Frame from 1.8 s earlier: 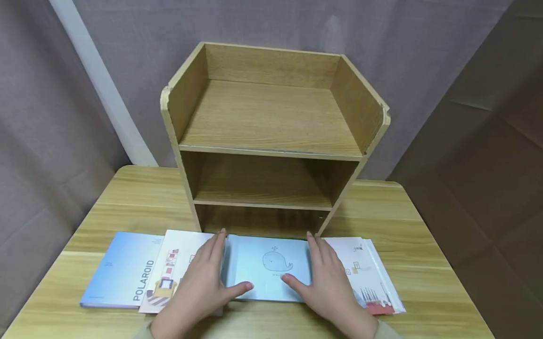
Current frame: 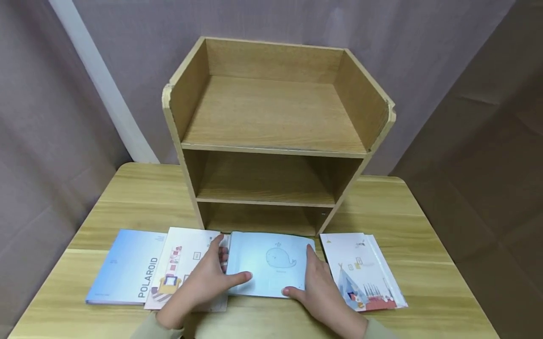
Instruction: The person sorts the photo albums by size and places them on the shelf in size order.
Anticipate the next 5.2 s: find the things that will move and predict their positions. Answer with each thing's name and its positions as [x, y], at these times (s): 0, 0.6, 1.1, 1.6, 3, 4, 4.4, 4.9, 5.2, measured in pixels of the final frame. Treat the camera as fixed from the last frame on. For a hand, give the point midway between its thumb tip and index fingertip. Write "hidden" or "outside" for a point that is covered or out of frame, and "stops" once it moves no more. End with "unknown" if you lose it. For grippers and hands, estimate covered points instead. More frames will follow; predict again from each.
light blue whale photo albums: [269, 265] [268, 264] [270, 267] [271, 269] [265, 259] [264, 250] [263, 245] [270, 230] [268, 227]
left hand: [246, 252] [239, 249] [252, 256] [254, 257] [241, 248] [222, 241] [219, 234] [228, 241] [223, 238]
right hand: [305, 266] [308, 265] [308, 265] [310, 267] [313, 261] [321, 260] [322, 264] [330, 252] [330, 247]

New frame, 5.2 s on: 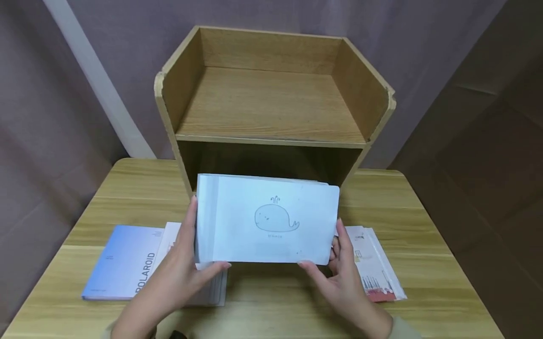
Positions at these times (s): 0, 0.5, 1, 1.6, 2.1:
light blue whale photo albums: [266, 220] [267, 204] [270, 170] [266, 157] [268, 133]
left hand: [220, 232] [215, 221] [215, 194] [211, 180] [214, 148]
right hand: [329, 240] [337, 228] [345, 201] [341, 197] [343, 158]

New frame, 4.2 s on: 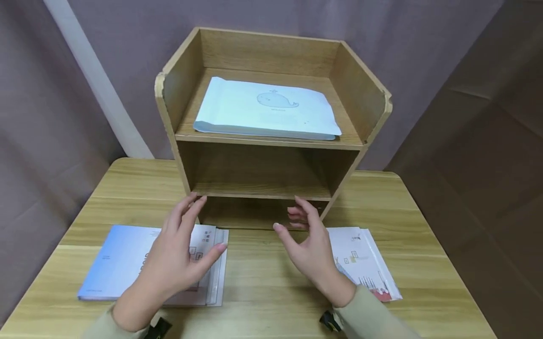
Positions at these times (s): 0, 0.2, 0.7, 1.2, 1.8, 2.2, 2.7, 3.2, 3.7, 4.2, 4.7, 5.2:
white albums with living room cover: [199, 247] [199, 247] [199, 247] [199, 247] [199, 247] [199, 247] [200, 260] [194, 260] [197, 265] [212, 266] [218, 267] [237, 245]
left hand: [224, 221] [222, 229] [214, 235] [202, 237] [193, 245] [191, 248] [191, 249] [190, 249] [196, 245] [208, 245] [209, 244] [226, 256]
right hand: [294, 212] [284, 220] [269, 231] [261, 236] [253, 246] [243, 249] [236, 252] [237, 251] [234, 256] [238, 254] [245, 250] [262, 235]

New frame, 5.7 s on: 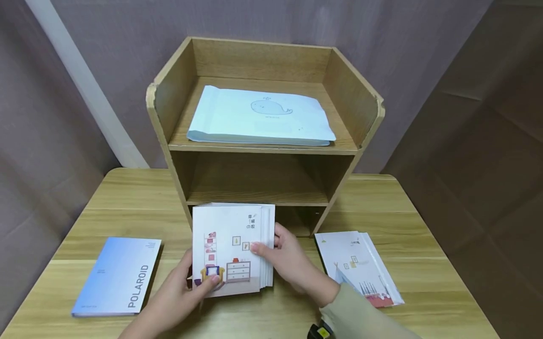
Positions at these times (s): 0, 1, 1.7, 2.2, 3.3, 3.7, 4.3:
white albums with living room cover: [233, 249] [233, 232] [226, 221] [222, 214] [223, 196] [223, 191] [223, 184]
left hand: [225, 260] [221, 239] [213, 230] [209, 224] [216, 228] [216, 225] [217, 216]
right hand: [262, 235] [265, 217] [261, 231] [257, 238] [258, 223] [258, 220] [260, 217]

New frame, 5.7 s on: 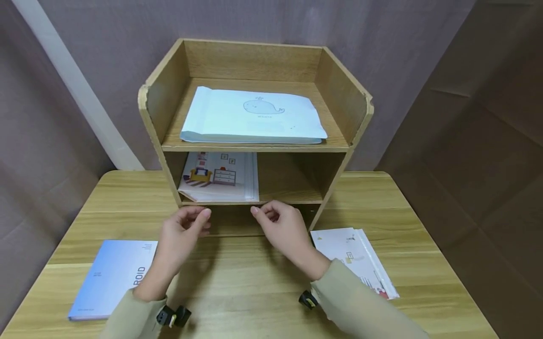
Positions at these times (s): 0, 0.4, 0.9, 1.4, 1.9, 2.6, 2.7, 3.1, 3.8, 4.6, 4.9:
white albums with teepee cover: [353, 263] [353, 263] [353, 263] [353, 263] [353, 263] [342, 264] [342, 264] [341, 264] [334, 268] [312, 264] [306, 255]
left hand: [219, 211] [234, 223] [255, 236] [280, 248] [306, 257] [327, 269] [328, 269] [335, 273] [329, 276] [305, 269] [300, 263]
right hand: [265, 214] [284, 227] [318, 239] [342, 248] [359, 249] [372, 252] [373, 252] [375, 254] [366, 259] [348, 250] [345, 243]

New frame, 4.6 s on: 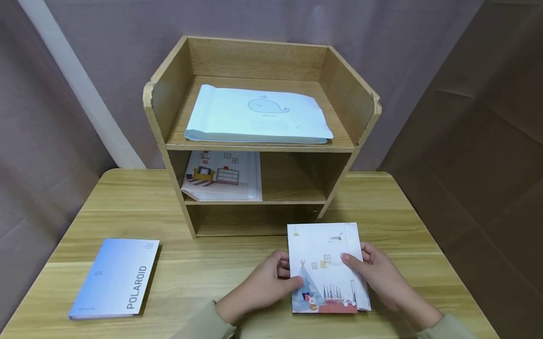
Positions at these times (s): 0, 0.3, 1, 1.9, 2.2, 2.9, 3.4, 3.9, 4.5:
white albums with teepee cover: [327, 267] [322, 258] [302, 236] [289, 229] [286, 221] [281, 204] [286, 198] [289, 194] [289, 193]
left hand: [308, 269] [303, 263] [297, 255] [284, 244] [282, 237] [278, 222] [279, 220] stops
right hand: [351, 251] [348, 244] [334, 225] [322, 219] [318, 223] [314, 234] [320, 226] [323, 219] [324, 217]

